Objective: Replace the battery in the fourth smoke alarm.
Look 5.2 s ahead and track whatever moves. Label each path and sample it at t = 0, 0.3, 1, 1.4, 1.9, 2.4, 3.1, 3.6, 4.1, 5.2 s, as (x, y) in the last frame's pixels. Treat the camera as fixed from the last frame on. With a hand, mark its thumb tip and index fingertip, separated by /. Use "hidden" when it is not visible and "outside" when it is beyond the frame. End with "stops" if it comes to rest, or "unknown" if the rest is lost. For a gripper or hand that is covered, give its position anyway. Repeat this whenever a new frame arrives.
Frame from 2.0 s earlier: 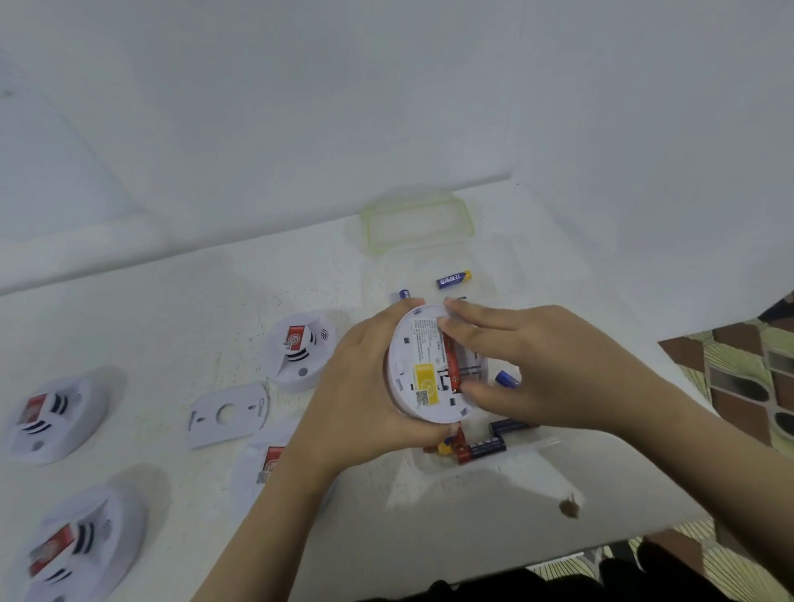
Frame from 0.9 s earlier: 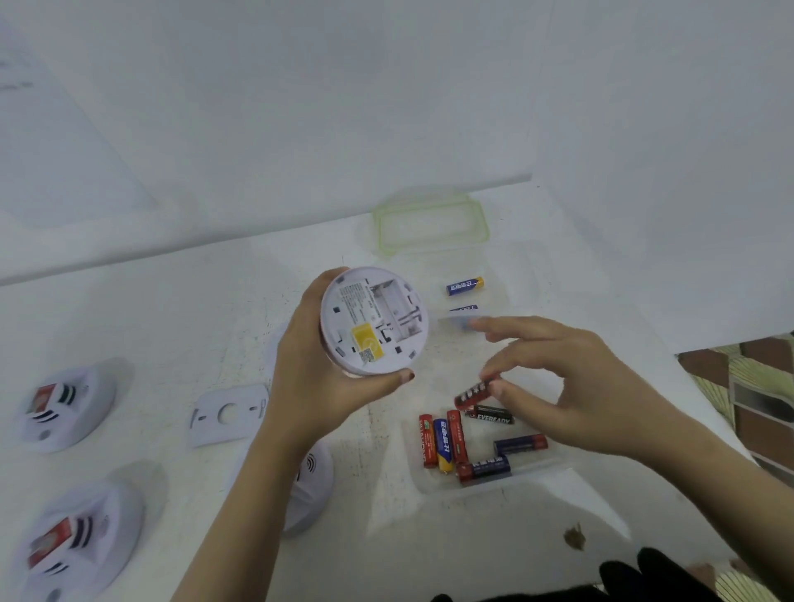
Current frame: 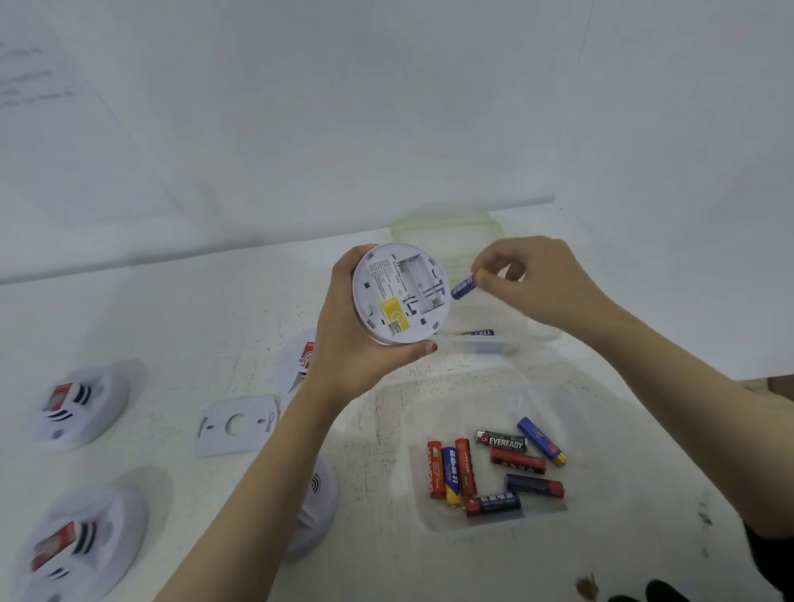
white round smoke alarm: (401, 293) (414, 287) (418, 281) (418, 280) (387, 278) (381, 280) (347, 311) (238, 350) (115, 395) (68, 404)
white mounting plate: (237, 425) (237, 425) (237, 425) (237, 425) (237, 425) (237, 425) (237, 425) (237, 425) (237, 425) (25, 414)
blue and yellow AA battery: (465, 287) (460, 250) (450, 270) (448, 274) (408, 266) (403, 269) (362, 298) (247, 339) (113, 386) hidden
blue and yellow AA battery: (479, 336) (479, 336) (479, 336) (479, 336) (482, 338) (450, 272) (372, 297) (234, 342) (91, 389) hidden
left hand: (435, 342)/(381, 251) (440, 336)/(396, 247) (455, 334)/(401, 227) (454, 327)/(400, 219) (423, 323)/(368, 235) (416, 322)/(364, 239) (391, 354)/(324, 259) (290, 404)/(204, 286) (169, 446)/(85, 338) (103, 468)/(56, 360)
right hand: (477, 274)/(474, 277) (468, 232)/(471, 218) (454, 259)/(438, 247) (462, 256)/(433, 229) (468, 330)/(468, 312) (448, 261)/(443, 259) (387, 317)/(373, 310) (272, 357)/(246, 276) (152, 383)/(115, 319) (50, 444)/(55, 367)

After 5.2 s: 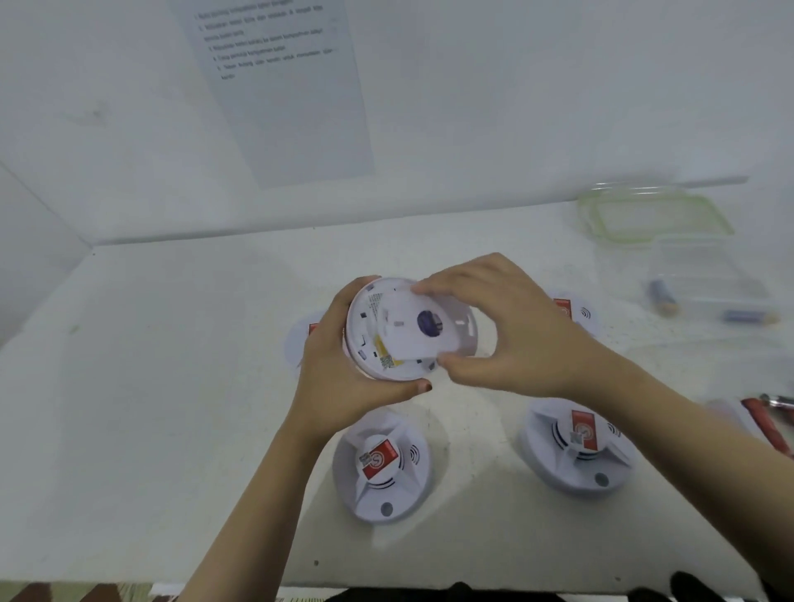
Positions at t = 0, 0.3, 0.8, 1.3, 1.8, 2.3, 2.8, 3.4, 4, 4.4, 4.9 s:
white round smoke alarm: (395, 329) (398, 328) (397, 321) (412, 328) (421, 330) (424, 318) (460, 306) (445, 336) (450, 342) stops
white mounting plate: (428, 324) (419, 327) (413, 317) (418, 323) (431, 326) (434, 316) hidden hidden hidden hidden hidden
left hand: (428, 391)/(383, 289) (432, 384)/(395, 279) (430, 381)/(400, 274) (439, 389)/(416, 274) (455, 391)/(419, 279) (462, 373)/(412, 262) (465, 372)/(423, 271) (445, 388)/(412, 302) (449, 398)/(425, 309) stops
right hand: (437, 355)/(412, 289) (434, 356)/(400, 295) (429, 348)/(397, 286) (428, 349)/(400, 287) (436, 357)/(421, 291) (428, 336)/(423, 270) (492, 288)/(434, 266) (451, 383)/(449, 287) (455, 387)/(453, 295) stops

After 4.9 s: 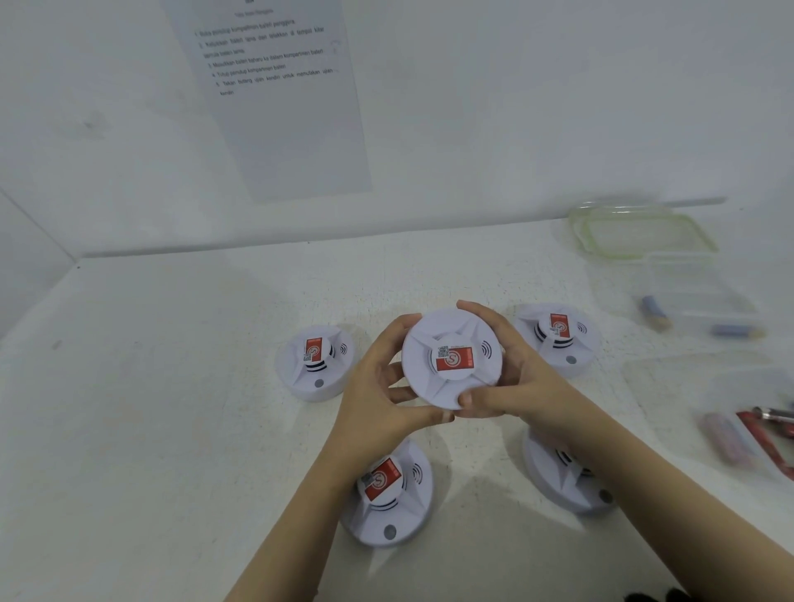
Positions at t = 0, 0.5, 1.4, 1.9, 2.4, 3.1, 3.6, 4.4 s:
white round smoke alarm: (452, 359) (449, 357) (449, 358) (449, 359) (448, 358) (449, 356) (447, 356) (438, 341)
left hand: (452, 415)/(425, 323) (448, 417)/(422, 324) (448, 415)/(419, 324) (449, 415)/(421, 325) (450, 411)/(418, 322) (449, 409)/(416, 320) (445, 411)/(416, 321) (439, 385)/(409, 305)
right hand: (460, 403)/(454, 310) (479, 381)/(455, 309) (480, 382)/(454, 309) (483, 382)/(455, 310) (482, 382)/(455, 309) (481, 383)/(455, 309) (476, 381)/(463, 301) (464, 356)/(452, 341)

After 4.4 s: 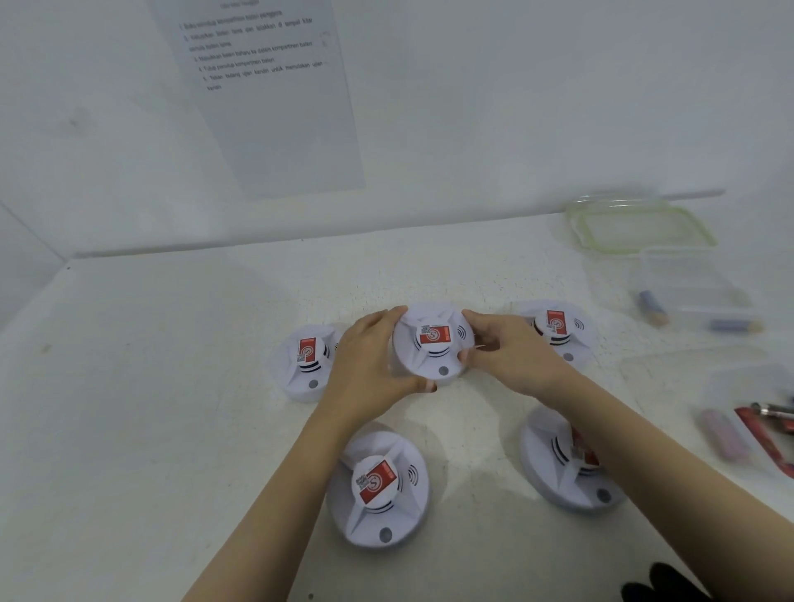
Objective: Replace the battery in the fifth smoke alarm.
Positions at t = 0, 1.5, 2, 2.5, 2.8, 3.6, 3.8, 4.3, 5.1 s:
white round smoke alarm: (309, 362) (437, 329) (440, 359) (446, 374) (448, 377) (458, 377) (465, 383) (464, 382) (457, 372)
left hand: (435, 385)/(404, 304) (448, 367)/(414, 279) (464, 420)/(423, 311) (464, 427)/(453, 319) (466, 431)/(459, 326) (475, 424)/(462, 327) (488, 431)/(474, 327) (475, 435)/(465, 328) (460, 426)/(454, 318)
right hand: (460, 355)/(448, 340) (459, 340)/(447, 287) (445, 396)/(421, 315) (452, 417)/(420, 337) (457, 420)/(418, 343) (459, 423)/(424, 342) (466, 427)/(426, 348) (468, 427)/(421, 344) (466, 406)/(428, 322)

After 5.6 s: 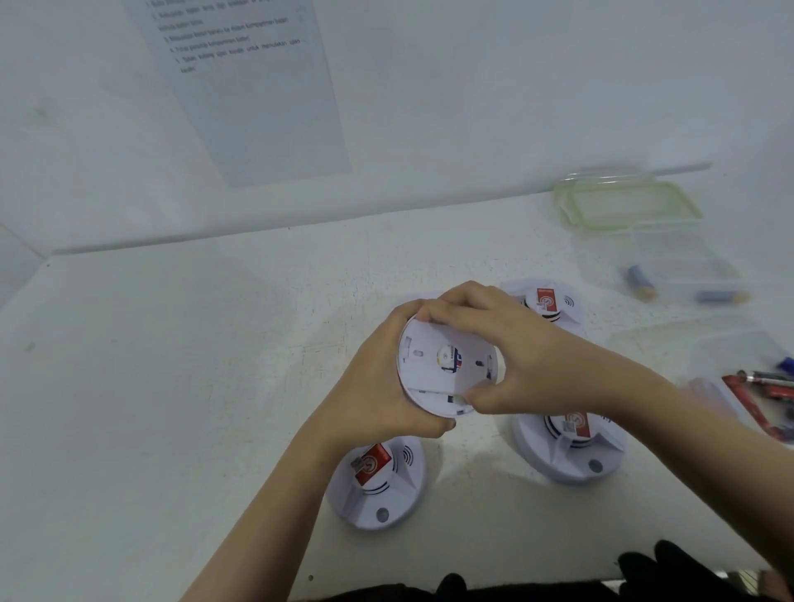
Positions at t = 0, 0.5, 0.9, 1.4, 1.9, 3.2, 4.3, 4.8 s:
white round smoke alarm: (448, 362) (447, 366) (449, 367) (450, 367) (446, 340) (460, 360) (453, 373) (458, 379)
left hand: (454, 415)/(447, 311) (449, 418)/(449, 320) (453, 420)/(448, 321) (452, 419)/(448, 317) (447, 401)/(438, 288) (461, 425)/(455, 305) (449, 431)/(458, 323) (452, 437)/(464, 325)
right hand: (457, 393)/(409, 313) (455, 404)/(404, 318) (459, 402)/(404, 321) (460, 404)/(406, 326) (427, 396)/(408, 290) (457, 408)/(412, 320) (472, 410)/(421, 318) (474, 417)/(421, 326)

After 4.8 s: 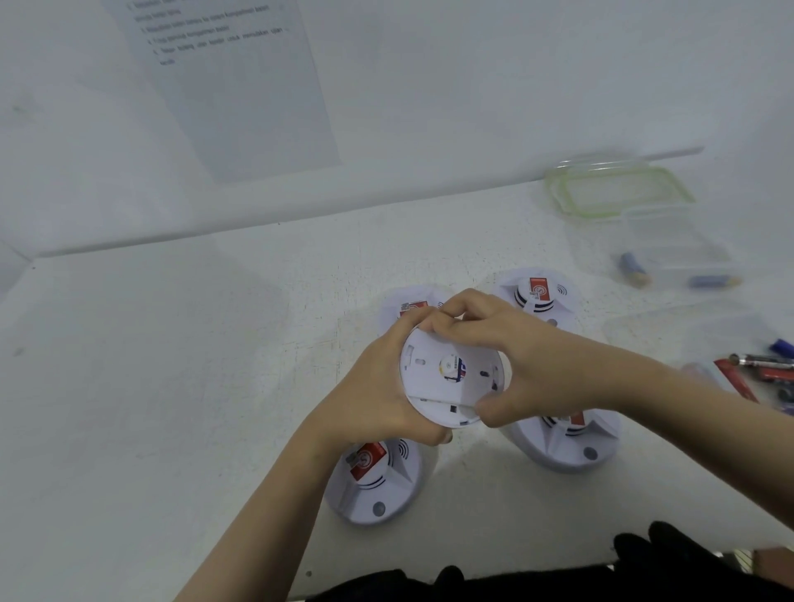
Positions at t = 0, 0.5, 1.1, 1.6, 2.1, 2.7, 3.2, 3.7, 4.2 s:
white round smoke alarm: (452, 371) (454, 373) (446, 357) (465, 385) (527, 475) (532, 551) (520, 539) (520, 535) (513, 538)
left hand: (447, 430)/(456, 317) (449, 427)/(457, 322) (445, 420)/(441, 307) (467, 455)/(455, 321) (559, 585)/(497, 384) outside/(512, 480) outside/(492, 470) outside/(505, 476) outside/(488, 466)
right hand: (469, 409)/(413, 319) (467, 414)/(413, 319) (444, 403)/(414, 308) (458, 434)/(429, 331) (506, 531)/(487, 412) outside/(487, 496) outside/(475, 489) (528, 588)/(480, 468) (516, 586)/(474, 478)

